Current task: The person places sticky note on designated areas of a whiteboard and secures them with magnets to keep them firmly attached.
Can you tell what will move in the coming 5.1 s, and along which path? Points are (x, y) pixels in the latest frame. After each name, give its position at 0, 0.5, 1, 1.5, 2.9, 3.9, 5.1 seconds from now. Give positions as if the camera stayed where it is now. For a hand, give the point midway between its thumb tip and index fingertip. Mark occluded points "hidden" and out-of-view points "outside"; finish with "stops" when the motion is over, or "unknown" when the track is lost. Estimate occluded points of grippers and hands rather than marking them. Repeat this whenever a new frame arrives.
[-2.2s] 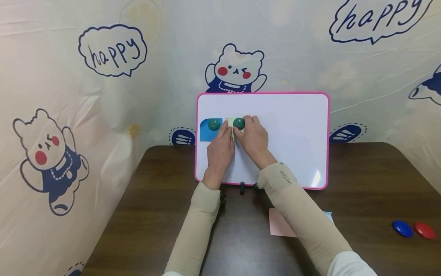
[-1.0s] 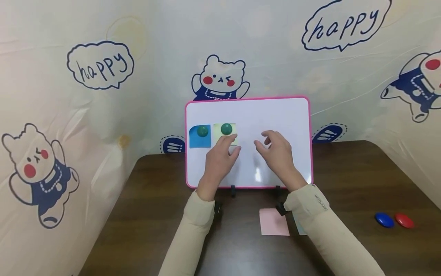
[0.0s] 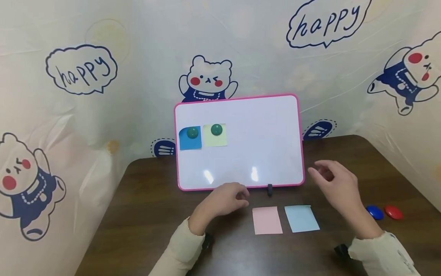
pink sticky note: (267, 220) (267, 220) (266, 225) (259, 221) (243, 199) (246, 194) (244, 191)
round blue magnet: (375, 212) (373, 212) (372, 212) (370, 212) (360, 212) stops
left hand: (242, 202) (249, 214) (247, 214) (243, 206) (230, 187) (232, 183) (230, 179)
right hand: (307, 168) (337, 186) (346, 200) (362, 210) (357, 215) stops

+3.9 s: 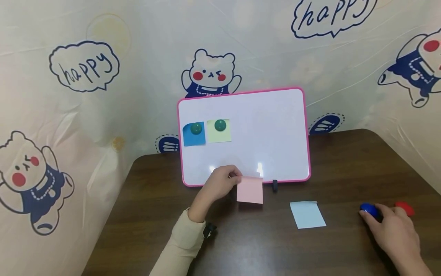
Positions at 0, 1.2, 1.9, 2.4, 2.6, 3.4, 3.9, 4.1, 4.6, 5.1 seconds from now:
pink sticky note: (250, 190) (249, 187) (249, 170) (250, 157) (250, 153) (251, 134) (248, 130) stops
left hand: (235, 179) (234, 175) (232, 161) (232, 148) (232, 144) (232, 126) (229, 123) stops

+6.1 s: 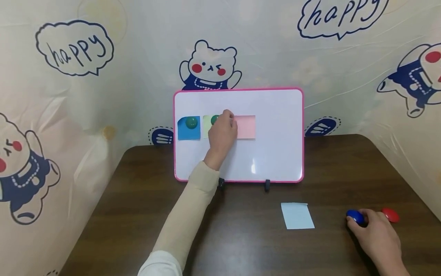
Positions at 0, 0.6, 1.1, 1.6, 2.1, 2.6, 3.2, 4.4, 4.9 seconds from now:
round blue magnet: (356, 217) (354, 216) (341, 204) (305, 176) (285, 159) (263, 139) (247, 127) (243, 121) (242, 120)
right hand: (348, 215) (347, 215) (333, 204) (297, 178) (277, 160) (255, 140) (239, 127) (235, 122) (235, 121)

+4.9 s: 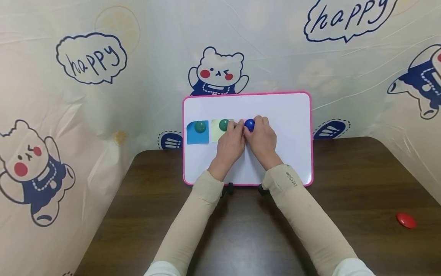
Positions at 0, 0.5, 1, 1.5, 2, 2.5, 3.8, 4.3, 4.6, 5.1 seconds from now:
light blue sticky note: (306, 224) (306, 224) (306, 224) (306, 224) (306, 224) (306, 224) (314, 222) (310, 222) (309, 219) (307, 215)
left hand: (237, 126) (238, 126) (237, 127) (238, 127) (246, 147) (277, 195) (287, 212) (285, 207) (285, 203) (290, 196)
right hand: (243, 125) (242, 125) (242, 125) (244, 124) (272, 131) (340, 168) (412, 213) (405, 216) (403, 217) (401, 219)

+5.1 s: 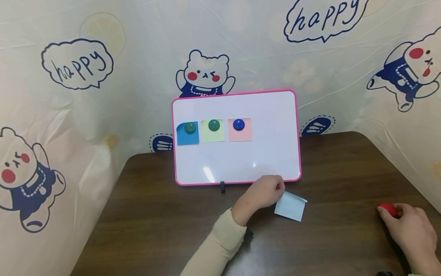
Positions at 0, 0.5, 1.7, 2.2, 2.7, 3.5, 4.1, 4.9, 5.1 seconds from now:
light blue sticky note: (290, 206) (290, 198) (287, 187) (284, 176) (279, 161) (273, 143) (271, 133) (269, 129) (270, 129)
left hand: (278, 192) (275, 185) (270, 175) (267, 164) (260, 150) (253, 132) (251, 122) (247, 115) (248, 114)

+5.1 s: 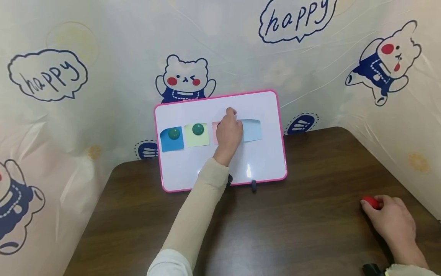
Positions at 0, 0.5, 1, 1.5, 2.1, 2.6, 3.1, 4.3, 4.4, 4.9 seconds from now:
round red magnet: (371, 202) (371, 203) (370, 202) (370, 202) (369, 202) (367, 201) (346, 189) (284, 150) (277, 144) (254, 129)
left hand: (230, 116) (232, 118) (235, 123) (238, 131) stops

